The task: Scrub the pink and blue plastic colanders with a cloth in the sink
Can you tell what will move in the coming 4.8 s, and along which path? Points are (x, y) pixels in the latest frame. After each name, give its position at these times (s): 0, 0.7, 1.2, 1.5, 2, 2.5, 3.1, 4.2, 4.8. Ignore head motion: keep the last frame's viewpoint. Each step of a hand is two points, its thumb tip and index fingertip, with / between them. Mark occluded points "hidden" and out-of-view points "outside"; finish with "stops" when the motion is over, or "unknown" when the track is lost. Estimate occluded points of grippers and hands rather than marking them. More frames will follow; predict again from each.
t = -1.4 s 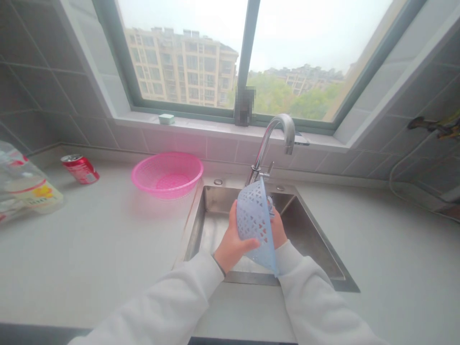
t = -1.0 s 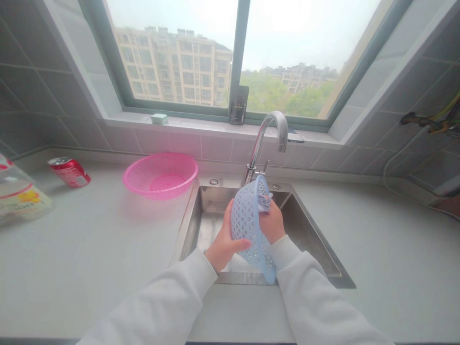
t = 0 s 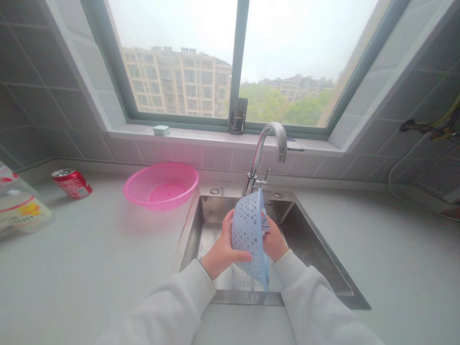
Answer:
blue plastic colander: (250, 236) (250, 235) (255, 239) (253, 239) (254, 237) (257, 241) (259, 241) (249, 231) (255, 236)
pale lavender cloth: (265, 222) (264, 223) (265, 212) (266, 225) (271, 226) (271, 214) (277, 212) (254, 234) (254, 221)
left hand: (253, 257)/(234, 209) (254, 256)/(233, 209) (252, 253)/(236, 210) (254, 256)/(235, 209) (256, 263)/(237, 209) (254, 266)/(239, 210) (254, 273)/(241, 210) (239, 234)/(226, 205) (227, 220)/(233, 204)
right hand: (248, 223)/(244, 218) (247, 225)/(244, 219) (254, 215)/(253, 209) (250, 225)/(248, 216) (253, 224)/(250, 218) (260, 215)/(258, 208) (266, 212)/(262, 206) (241, 236)/(241, 230) (257, 223)/(254, 212)

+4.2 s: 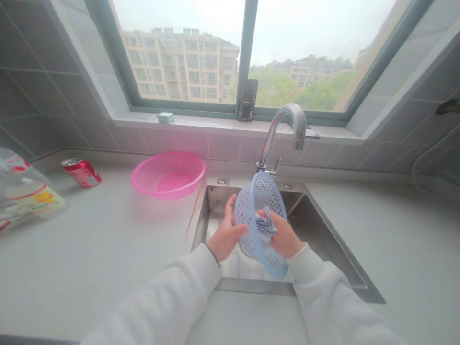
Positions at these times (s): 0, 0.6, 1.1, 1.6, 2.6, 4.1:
pale lavender cloth: (264, 226) (265, 212) (275, 205) (250, 233) hidden (288, 204)
left hand: (250, 226)/(235, 196) (238, 211)/(242, 195) (237, 209)/(241, 194) (237, 210)/(239, 196) (231, 201)/(236, 192) (223, 203)/(235, 198)
right hand: (252, 227)/(251, 222) (268, 214)/(264, 204) (278, 208)/(275, 201) (247, 237)/(243, 231) unknown

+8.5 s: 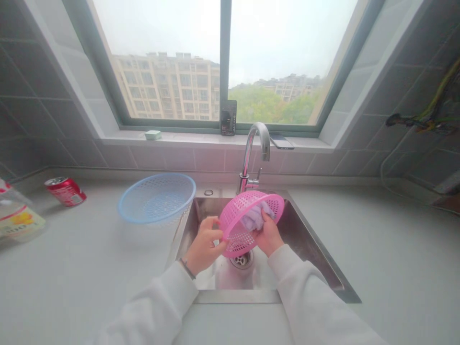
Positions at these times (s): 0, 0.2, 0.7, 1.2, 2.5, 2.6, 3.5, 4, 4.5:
pink plastic colander: (249, 221) (249, 230) (247, 230) (246, 226) (247, 240) (248, 244) (246, 226) (247, 230) (241, 227)
pale lavender cloth: hidden (257, 212) (240, 227) (239, 234) (243, 264) (243, 261) (240, 226) (234, 244) (233, 232)
left hand: (230, 242)/(224, 252) (233, 240)/(229, 249) (231, 237)/(224, 227) (235, 252)/(225, 209) (234, 267)/(234, 221) (234, 263)/(232, 219) (238, 255)/(225, 212) (221, 223)/(217, 208) (215, 216)/(216, 208)

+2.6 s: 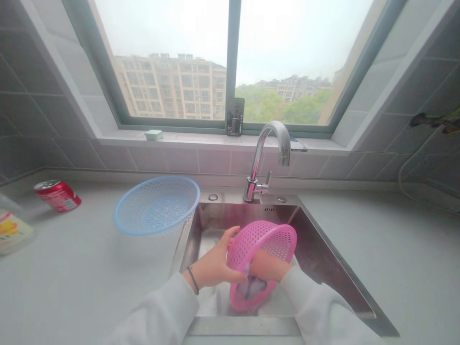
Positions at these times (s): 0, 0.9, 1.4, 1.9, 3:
pink plastic colander: (259, 259) (256, 238) (258, 243) (252, 239) (259, 245)
pale lavender cloth: (253, 277) (251, 239) (245, 260) (241, 245) (252, 257)
left hand: (244, 282)/(239, 228) (249, 274)/(232, 220) (229, 235)/(223, 217) (222, 227)/(222, 217) (245, 275)/(231, 218)

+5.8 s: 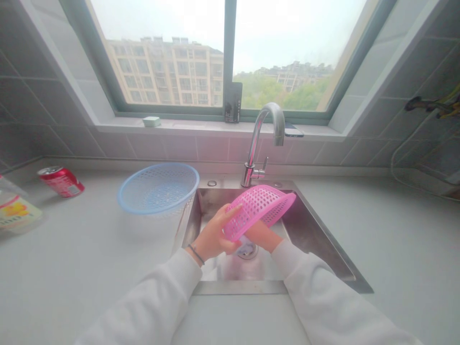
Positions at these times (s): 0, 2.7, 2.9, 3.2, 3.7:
pale lavender cloth: (246, 246) (239, 250) (249, 231) (240, 250) (257, 225)
left hand: (243, 243)/(245, 206) (244, 237)/(236, 201) (242, 234)/(237, 202) (244, 236)/(237, 201) (247, 248)/(234, 198)
right hand: (231, 223)/(228, 216) (232, 231)/(227, 220) (244, 211)/(236, 207) (228, 227)/(227, 217) (250, 206)/(243, 207)

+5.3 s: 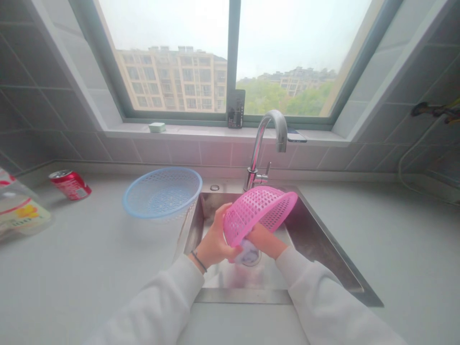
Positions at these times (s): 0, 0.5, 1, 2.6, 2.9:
pale lavender cloth: hidden (258, 234) (250, 243) (247, 259) (258, 229)
left hand: (246, 249)/(232, 204) (248, 252)/(234, 206) (245, 245)/(235, 206) (246, 244)/(241, 210) (247, 246)/(237, 203)

